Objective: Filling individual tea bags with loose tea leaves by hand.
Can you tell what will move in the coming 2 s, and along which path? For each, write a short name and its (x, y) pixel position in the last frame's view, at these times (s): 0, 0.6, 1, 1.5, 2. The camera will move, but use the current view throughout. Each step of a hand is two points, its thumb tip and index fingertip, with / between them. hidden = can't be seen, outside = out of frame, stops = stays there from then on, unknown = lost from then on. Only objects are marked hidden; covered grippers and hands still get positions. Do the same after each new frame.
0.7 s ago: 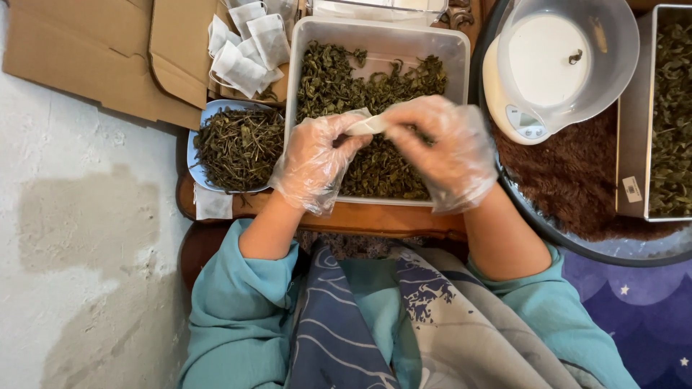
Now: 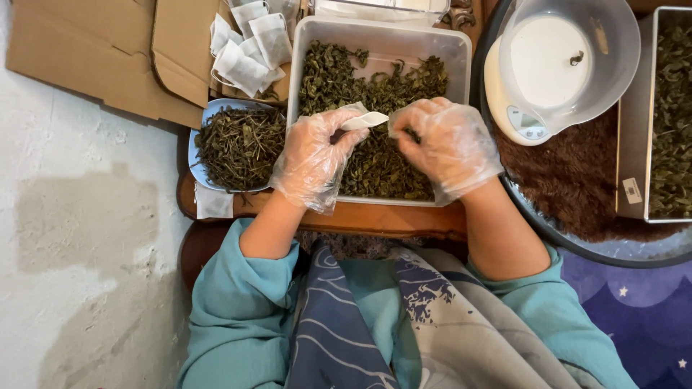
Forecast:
right hand: (398, 132)/(399, 132) (391, 128)/(386, 126) (390, 129)/(388, 125) (407, 120)/(401, 118) (381, 162)/(384, 154)

